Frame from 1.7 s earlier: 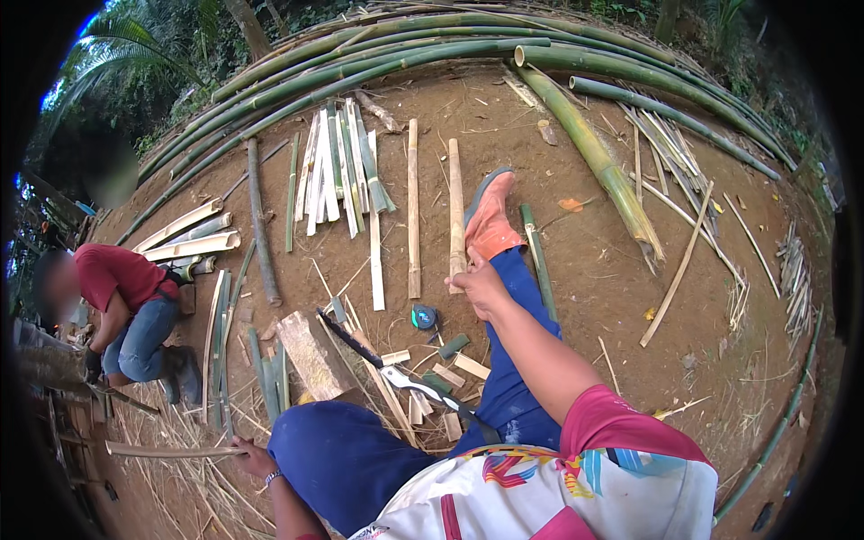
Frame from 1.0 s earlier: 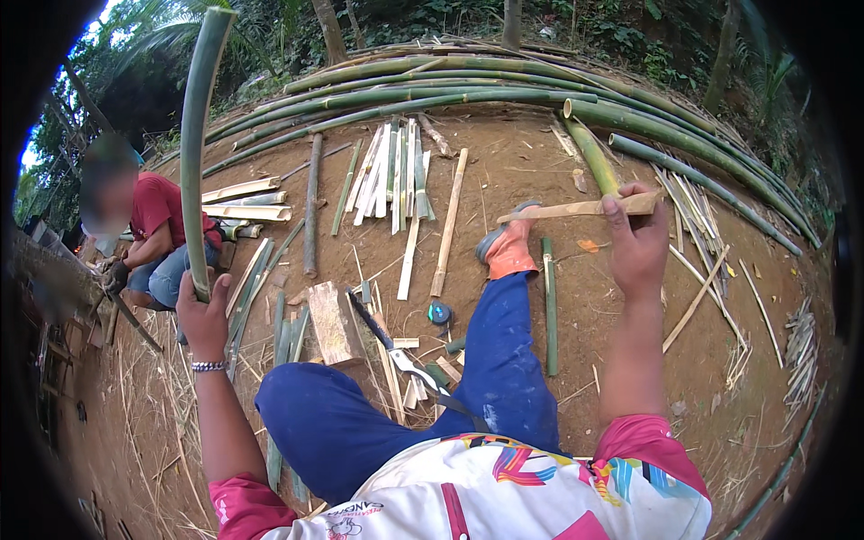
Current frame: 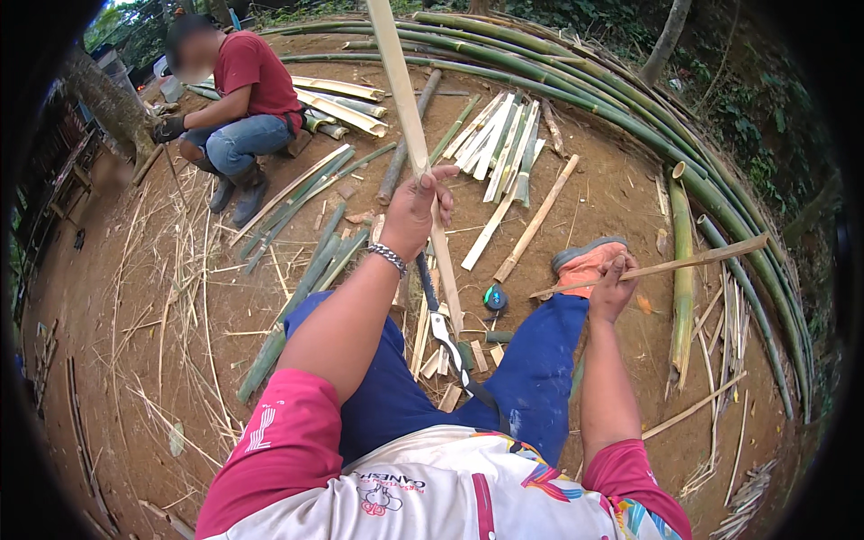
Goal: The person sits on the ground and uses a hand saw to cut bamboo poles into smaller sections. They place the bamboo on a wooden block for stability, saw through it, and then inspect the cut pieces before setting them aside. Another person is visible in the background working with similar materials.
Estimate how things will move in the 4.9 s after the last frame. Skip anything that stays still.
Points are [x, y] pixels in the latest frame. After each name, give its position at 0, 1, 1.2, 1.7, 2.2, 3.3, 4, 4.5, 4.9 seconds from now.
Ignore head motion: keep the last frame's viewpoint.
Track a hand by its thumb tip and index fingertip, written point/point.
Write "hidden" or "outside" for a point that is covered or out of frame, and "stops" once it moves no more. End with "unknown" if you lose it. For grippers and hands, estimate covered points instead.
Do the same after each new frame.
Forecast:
green split bamboo slat: [413, 142] [510, 164] [511, 157] [516, 152] [467, 146] [492, 170] [481, 168] [483, 212] [479, 205]
dry tan bamboo slat: [648, 270] [568, 100] [558, 90] [547, 106] [614, 121] [540, 163] [526, 155] [495, 222] [490, 212]
left hand: [427, 176]/[454, 174] [517, 262]/[501, 251] [515, 261]/[503, 253] [513, 267]/[502, 257] [480, 209]/[474, 219] [495, 231]/[500, 237] [503, 262]/[499, 241] [508, 250]/[509, 240] [501, 256]/[502, 239]
right hand: [617, 255]/[622, 251] [554, 96]/[535, 111] [543, 98]/[534, 100] [540, 116]/[536, 100] [596, 124]/[607, 110] [523, 220]/[496, 216] [514, 171]/[552, 140] [496, 162]/[533, 126] [483, 178]/[517, 143]

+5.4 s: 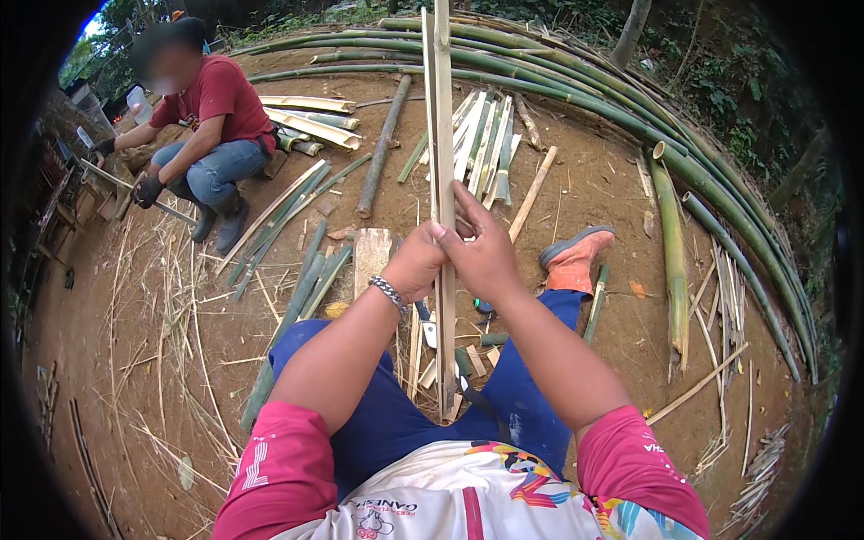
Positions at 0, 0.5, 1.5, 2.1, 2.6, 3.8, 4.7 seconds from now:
green split bamboo slat: [433, 196] [403, 227] [408, 228] [363, 220] [365, 216] [372, 135] [570, 204]
dry tan bamboo slat: [445, 202] [413, 227] [419, 230] [369, 214] [371, 212] [386, 121] [613, 176]
left hand: [468, 246]/[471, 236] [433, 194]/[427, 185] [438, 198]/[429, 178] [366, 164]/[365, 150] [367, 168]/[366, 150] [402, 204]/[391, 203] [485, 305]/[480, 285]
right hand: [437, 228]/[462, 184] [470, 340]/[461, 343] [465, 336]/[451, 343] [468, 334]/[450, 337] [469, 330]/[448, 340] [478, 288]/[475, 282] [581, 183]/[593, 180]

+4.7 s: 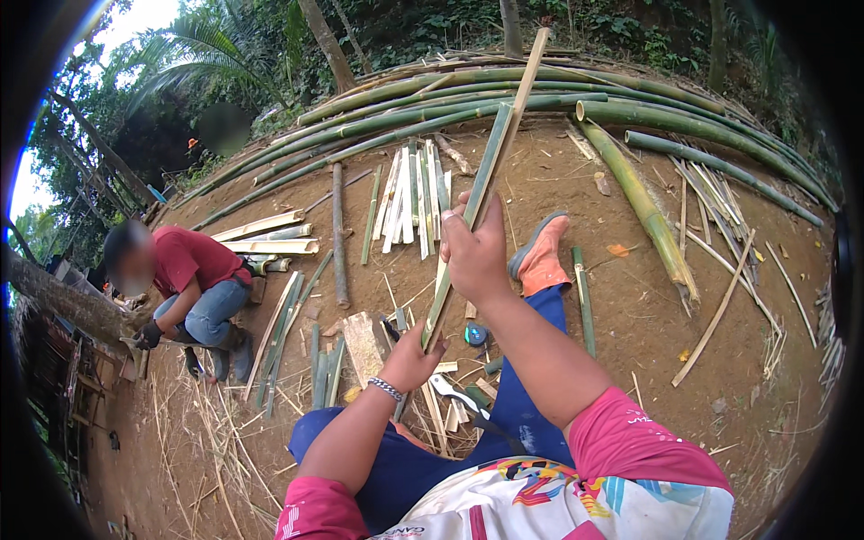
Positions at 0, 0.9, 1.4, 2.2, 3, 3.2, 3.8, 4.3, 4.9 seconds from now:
green split bamboo slat: [464, 229] [447, 245] [423, 263] [245, 296] [355, 394] [354, 398] [355, 412] stops
dry tan bamboo slat: [490, 182] [464, 188] [438, 203] [248, 276] [380, 321] [379, 323] [376, 334] stops
hand saw with white and grey handle: [436, 382] [436, 382] [436, 382] [436, 382] [445, 379] [445, 381] [448, 367] [427, 344] [416, 356]
left hand: [445, 345]/[437, 330] [464, 342]/[435, 288] [432, 328]/[412, 289] [264, 308]/[256, 314] [353, 405]/[347, 399] [352, 407]/[347, 403] [355, 419]/[349, 415] stops
right hand: [447, 214]/[460, 203] [424, 283]/[431, 269] [387, 301]/[398, 271] [486, 307]/[495, 292] [481, 410]/[482, 393] [479, 413]/[481, 395] [494, 409]/[491, 399] [470, 375]/[473, 362] [456, 370]/[457, 359]

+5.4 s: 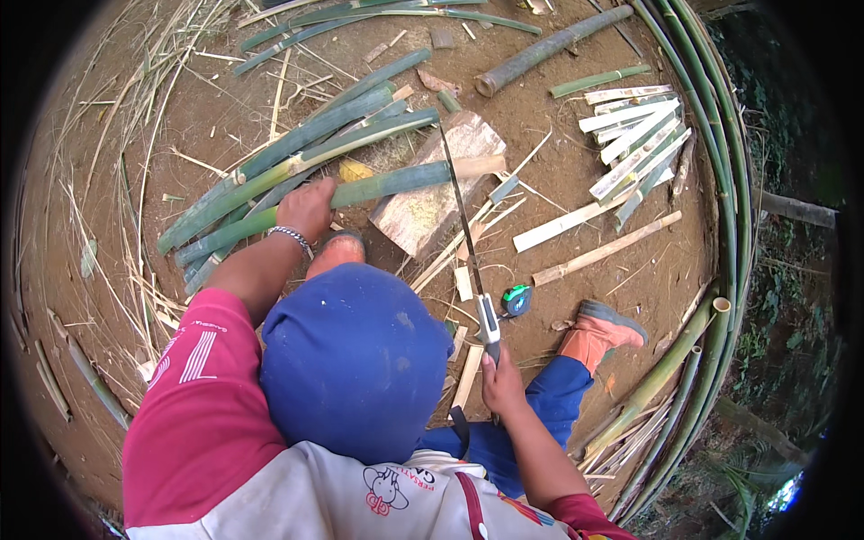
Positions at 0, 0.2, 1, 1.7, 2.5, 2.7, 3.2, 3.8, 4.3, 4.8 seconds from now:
green split bamboo slat: [340, 196] [341, 192] [340, 198] [340, 194] [340, 197] [340, 198] [341, 195] [359, 191] [336, 197] [331, 197]
hand saw with white and grey handle: [477, 277] [459, 194] [473, 285] [467, 231] [461, 216] [506, 218] [441, 108] [389, 123] [487, 229] [470, 262]
left hand: [327, 209]/[326, 195] [327, 204]/[327, 191] [328, 210]/[326, 196] [326, 207]/[324, 193] [328, 210]/[326, 192] [335, 214]/[327, 193] [339, 203]/[336, 186] [363, 210]/[366, 172] [367, 198]/[364, 186] [365, 194]/[364, 184]
right hand: [482, 347]/[492, 329] [468, 269]/[477, 261] [476, 353]/[486, 335] [470, 300]/[478, 287] [461, 285]/[467, 278] [462, 285]/[475, 281] [415, 192]/[432, 181] [403, 211]/[419, 174] [459, 304]/[481, 284] [466, 342]/[484, 321]

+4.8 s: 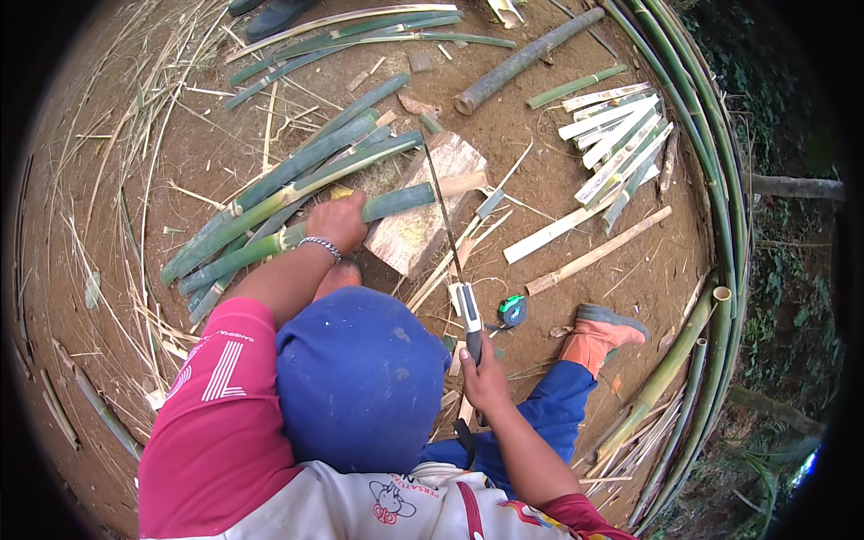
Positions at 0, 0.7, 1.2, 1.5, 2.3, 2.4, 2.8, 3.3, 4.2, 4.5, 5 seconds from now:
hand saw with white and grey handle: [459, 275] [441, 212] [435, 197] [457, 300] [432, 207] [452, 283] [434, 213] [432, 207] [441, 235] [452, 281] [461, 305]
right hand: [464, 354]/[480, 332] [454, 295]/[468, 284] [451, 277]/[465, 269] [471, 367]/[483, 355] [448, 292]/[462, 288] [460, 345]/[473, 337] [449, 296]/[462, 291] [449, 292]/[463, 288] [459, 311]/[471, 303] [456, 350]/[471, 342] [471, 372]/[483, 363]

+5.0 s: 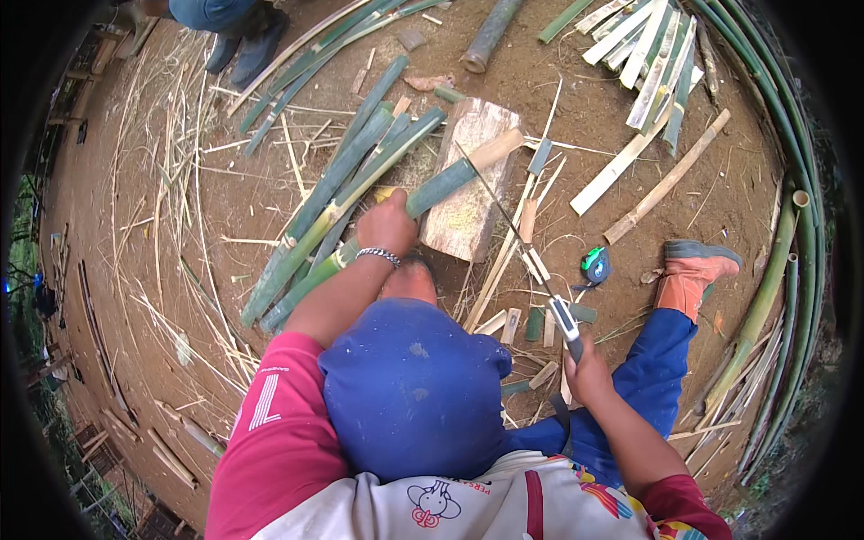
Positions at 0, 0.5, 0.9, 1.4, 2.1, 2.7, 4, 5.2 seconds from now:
green split bamboo slat: [381, 228] [380, 230] [376, 230] [377, 229] [367, 243] [370, 239] [379, 230] [381, 230]
hand saw with white and grey handle: [539, 273] [538, 265] [500, 212] [495, 204] [541, 266] [513, 215] [536, 257] [494, 182]
right hand: [562, 342]/[574, 329] [557, 333]/[571, 319] [534, 293]/[548, 277] [528, 283]/[539, 271] [557, 326]/[570, 308] [543, 286]/[555, 272] [562, 330]/[569, 310] [534, 269]/[543, 249]

